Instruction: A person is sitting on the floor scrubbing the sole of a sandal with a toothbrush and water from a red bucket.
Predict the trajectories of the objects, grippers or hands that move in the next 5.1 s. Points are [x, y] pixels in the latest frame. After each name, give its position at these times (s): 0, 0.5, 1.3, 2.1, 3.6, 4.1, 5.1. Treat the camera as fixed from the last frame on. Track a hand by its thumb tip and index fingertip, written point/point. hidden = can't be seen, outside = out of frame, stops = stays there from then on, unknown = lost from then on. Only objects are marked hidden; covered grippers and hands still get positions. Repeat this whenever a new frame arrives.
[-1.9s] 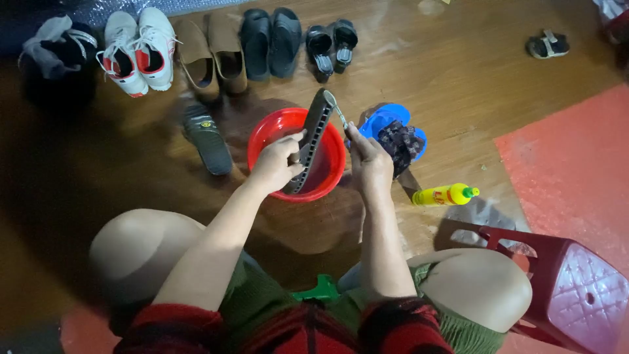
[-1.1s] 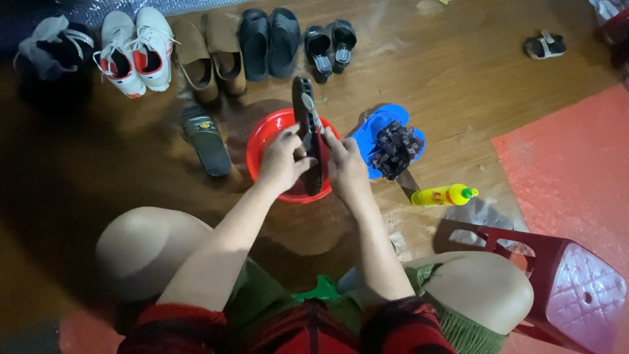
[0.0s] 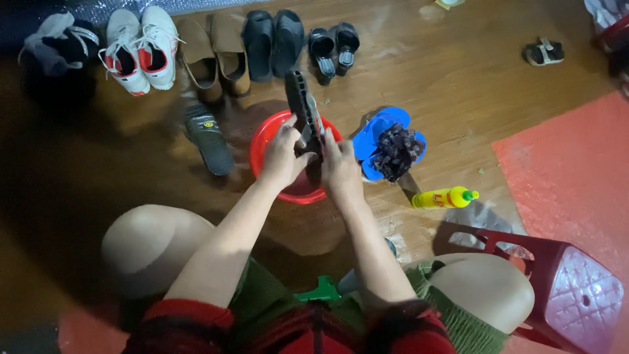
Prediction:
black slide sandal with yellow logo: [306, 126] [308, 126] [307, 113] [303, 108] [275, 109] [276, 114] [303, 142]
white toothbrush: [317, 118] [316, 122] [324, 131] [328, 147] [336, 151] [334, 145] [365, 138]
left hand: [313, 158]/[301, 147] [316, 158]/[304, 147] [311, 149]/[305, 138] [307, 142]/[299, 132] [278, 119]/[266, 121] [279, 120]/[269, 122] [320, 144]/[315, 141]
right hand: [327, 160]/[328, 130] [331, 163]/[327, 138] [339, 169]/[337, 143] [341, 184]/[337, 157] [346, 179]/[343, 160] [339, 173]/[339, 156] [335, 155]/[335, 156]

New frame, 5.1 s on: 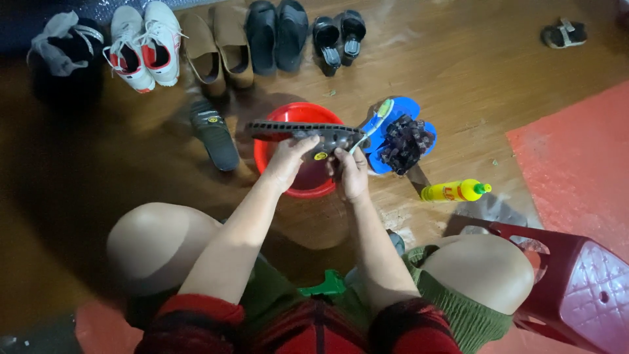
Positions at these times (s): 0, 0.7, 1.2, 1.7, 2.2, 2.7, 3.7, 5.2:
black slide sandal with yellow logo: [307, 136] [275, 134] [281, 139] [273, 137] [287, 136] [297, 138] [278, 125] [275, 129]
white toothbrush: [370, 129] [340, 144] [318, 170] [333, 135] [306, 129] [309, 138] [339, 143] [342, 131]
left hand: [323, 137]/[318, 134] [305, 125]/[304, 133] [319, 139]/[318, 147] [303, 149]/[297, 154] [317, 159]/[310, 162] [324, 163]/[313, 159] [315, 142]/[315, 145] [315, 134]/[314, 135]
right hand: [339, 147]/[340, 149] [340, 169]/[341, 157] [324, 184]/[322, 175] [343, 165]/[339, 152] [332, 155]/[317, 136] [332, 156]/[317, 135] [356, 159]/[348, 147] [352, 161]/[348, 142]

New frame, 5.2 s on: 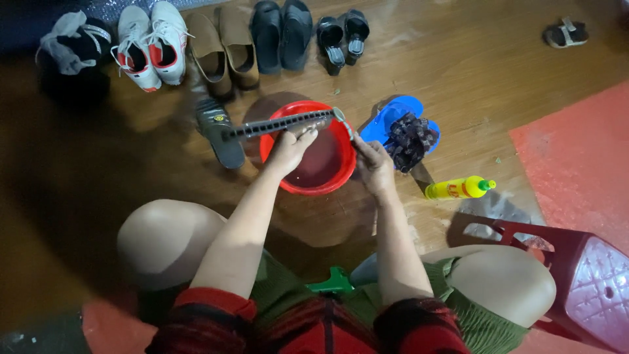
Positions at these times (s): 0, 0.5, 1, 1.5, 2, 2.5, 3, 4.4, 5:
black slide sandal with yellow logo: [280, 125] [281, 128] [288, 127] [290, 122] [292, 119] [283, 122] [273, 128] stops
white toothbrush: [347, 127] [296, 143] [355, 117] [365, 115] [364, 114] [332, 118] [337, 122] [325, 128] [341, 125]
left hand: [320, 130]/[319, 131] [312, 140]/[316, 133] [322, 135]/[323, 137] [317, 136]/[320, 127] [307, 129]/[304, 122] [315, 123]/[314, 122] [313, 127]/[314, 123] [313, 144]/[313, 136] [313, 143]/[314, 132]
right hand: [356, 157]/[353, 138] [323, 172]/[310, 151] [364, 150]/[361, 130] [368, 148]/[369, 129] [365, 149]/[368, 129] [343, 155]/[339, 132] [345, 156]/[343, 136] [337, 159]/[333, 139] [348, 157]/[346, 137]

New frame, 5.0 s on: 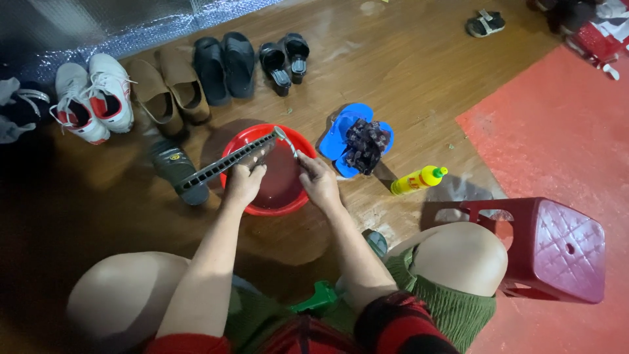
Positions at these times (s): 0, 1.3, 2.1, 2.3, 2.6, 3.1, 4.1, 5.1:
black slide sandal with yellow logo: [229, 161] [262, 164] [259, 163] [258, 161] [240, 156] [249, 162] [238, 155] [242, 155]
white toothbrush: [290, 145] [260, 169] [261, 164] [272, 163] [306, 161] [273, 165] [314, 154] [310, 141]
left hand: [268, 166]/[267, 156] [276, 184]/[278, 177] [281, 181]/[278, 180] [284, 181]/[275, 180] [268, 172]/[270, 172] [280, 175]/[280, 180] [269, 165]/[270, 165] [274, 158]/[275, 157]
right hand: [303, 174]/[298, 155] [288, 190]/[274, 175] [290, 174]/[274, 161] [301, 174]/[284, 160] [324, 170]/[314, 161] [300, 169]/[284, 162] [336, 162]/[323, 152] [321, 168]/[315, 153]

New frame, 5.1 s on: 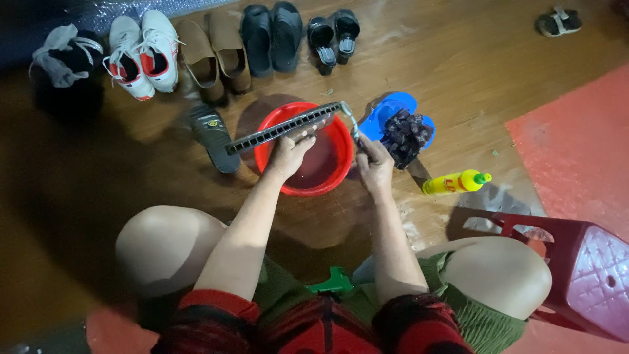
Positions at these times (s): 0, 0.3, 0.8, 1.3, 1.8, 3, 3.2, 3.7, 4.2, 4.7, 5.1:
black slide sandal with yellow logo: [284, 128] [281, 130] [280, 131] [279, 133] [281, 128] [298, 140] [299, 142] [288, 132] [300, 139] [290, 129] [279, 127]
white toothbrush: [354, 123] [350, 126] [335, 132] [321, 138] [353, 128] [311, 143] [318, 147] [347, 140] [310, 140] [333, 140] [355, 135]
left hand: [316, 135]/[316, 134] [315, 138]/[315, 136] [314, 139]/[314, 137] [315, 141]/[313, 143] [316, 137]/[318, 135] [310, 162]/[307, 165] [316, 161]/[312, 164] [313, 147]/[308, 153] [317, 157]/[312, 162] [316, 152]/[311, 157] [311, 139]/[309, 145]
right hand: [360, 152]/[357, 135] [357, 153]/[353, 137] [348, 156]/[342, 142] [335, 162]/[329, 148] [362, 152]/[358, 139] [333, 161]/[325, 146] [339, 160]/[330, 146] [363, 154]/[357, 143] [336, 156]/[324, 141] [351, 155]/[342, 141] [367, 151]/[364, 137]

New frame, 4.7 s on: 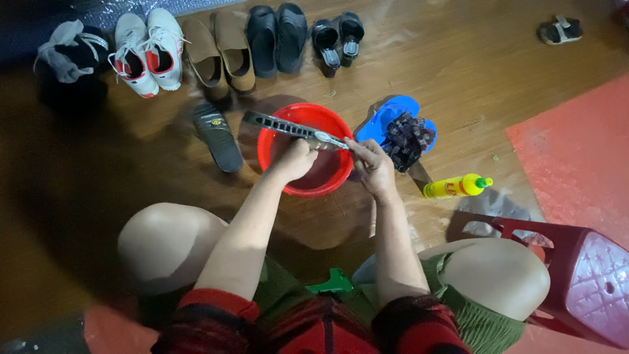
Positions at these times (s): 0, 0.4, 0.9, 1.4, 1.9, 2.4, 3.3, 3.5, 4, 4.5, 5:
black slide sandal with yellow logo: [293, 130] [282, 127] [276, 119] [280, 120] [298, 129] [297, 129] [274, 123] [272, 128] [266, 128] [263, 119] [273, 120]
white toothbrush: [336, 142] [358, 136] [366, 134] [341, 143] [315, 140] [320, 140] [328, 153] [322, 155] [318, 172] [346, 125] [353, 132]
left hand: [319, 153]/[314, 158] [314, 140]/[312, 146] [300, 139]/[303, 133] [309, 150]/[308, 154] [329, 159]/[327, 162] [331, 158]/[325, 160] [305, 129]/[300, 126] [302, 134]/[296, 132] [300, 123]/[296, 125] [287, 127]/[278, 123] [281, 131]/[276, 126]
right hand: [354, 156]/[345, 143] [370, 153]/[367, 139] [377, 150]/[372, 136] [359, 155]/[352, 143] [340, 157]/[327, 139] [345, 157]/[332, 140] [338, 174]/[335, 164] [329, 166]/[330, 164] [336, 184]/[325, 175] [358, 146]/[357, 132] [366, 148]/[363, 139]

